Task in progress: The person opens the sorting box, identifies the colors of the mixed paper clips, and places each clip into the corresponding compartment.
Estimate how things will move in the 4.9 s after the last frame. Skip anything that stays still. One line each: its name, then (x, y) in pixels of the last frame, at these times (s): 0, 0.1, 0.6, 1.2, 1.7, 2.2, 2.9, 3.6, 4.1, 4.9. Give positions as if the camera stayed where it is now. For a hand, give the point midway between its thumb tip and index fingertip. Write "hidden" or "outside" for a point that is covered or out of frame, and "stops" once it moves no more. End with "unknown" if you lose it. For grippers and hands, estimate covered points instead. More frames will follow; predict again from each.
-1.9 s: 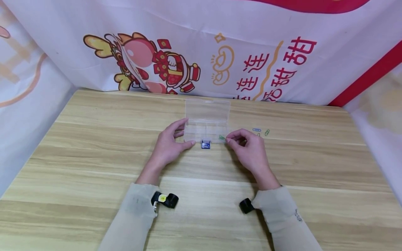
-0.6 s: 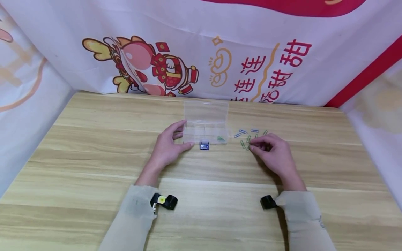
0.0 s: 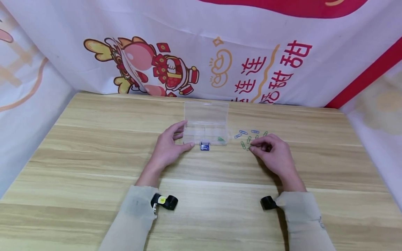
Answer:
green paper clip: (249, 149) (248, 148) (247, 146) (242, 140) (228, 138) (222, 139) (221, 138) hidden hidden hidden
right hand: (249, 145) (249, 146) (250, 144) (243, 139) (231, 139) (224, 138) (225, 138) (249, 136) (240, 143) (240, 144)

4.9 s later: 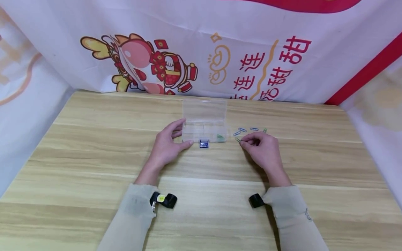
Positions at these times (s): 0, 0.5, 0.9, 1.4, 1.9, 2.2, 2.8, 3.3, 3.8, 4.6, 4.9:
green paper clip: (237, 139) (239, 139) (241, 130) (240, 129) (222, 132) (221, 135) (220, 135) hidden hidden hidden hidden
right hand: (240, 142) (241, 138) (243, 131) (241, 131) (224, 135) (223, 135) (224, 136) (245, 131) (254, 132) (247, 138) (246, 137)

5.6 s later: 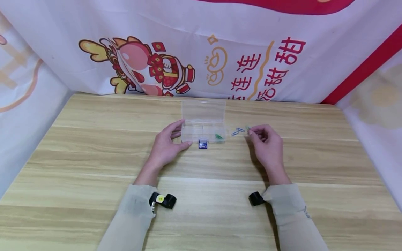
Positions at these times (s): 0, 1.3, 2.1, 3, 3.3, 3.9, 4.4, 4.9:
green paper clip: (247, 128) (220, 136) (220, 135) hidden hidden hidden hidden hidden
right hand: (248, 130) (222, 134) (224, 134) (256, 132) (251, 135) stops

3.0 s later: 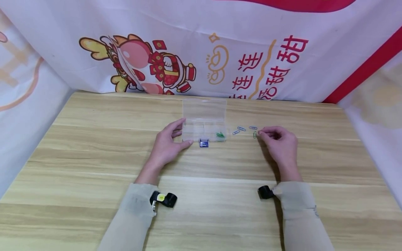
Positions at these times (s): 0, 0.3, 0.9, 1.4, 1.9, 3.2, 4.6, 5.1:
green paper clip: (255, 135) (255, 135) (254, 133) (252, 133) (252, 133) (224, 134) hidden hidden
right hand: (257, 131) (252, 135) (253, 135) (253, 135) (254, 136) (226, 134) (249, 128) (263, 129)

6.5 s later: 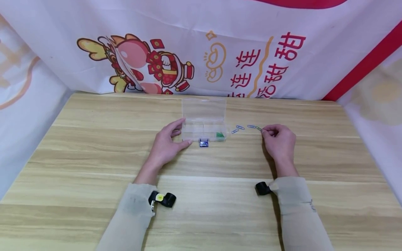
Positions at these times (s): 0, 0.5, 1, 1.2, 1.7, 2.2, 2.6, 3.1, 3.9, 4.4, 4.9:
green paper clip: (259, 129) (260, 129) (258, 129) (257, 125) (246, 125) (225, 133) (223, 134) (221, 134) hidden hidden hidden
right hand: (261, 130) (260, 130) (260, 128) (259, 126) (247, 126) (228, 132) (225, 134) (222, 134) (228, 130) (251, 125) (243, 127)

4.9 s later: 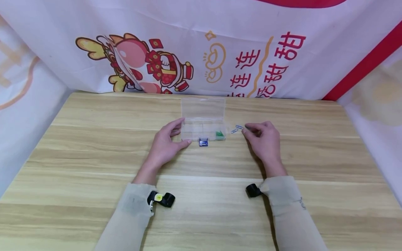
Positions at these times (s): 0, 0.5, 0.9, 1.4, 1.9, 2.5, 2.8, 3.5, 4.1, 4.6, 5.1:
blue paper clip: hidden hidden hidden hidden hidden (242, 124) (234, 123) (223, 125) (221, 125) stops
right hand: (242, 127) (247, 128) (248, 126) (250, 130) (249, 132) (243, 124) (235, 125) (224, 125) (221, 125) stops

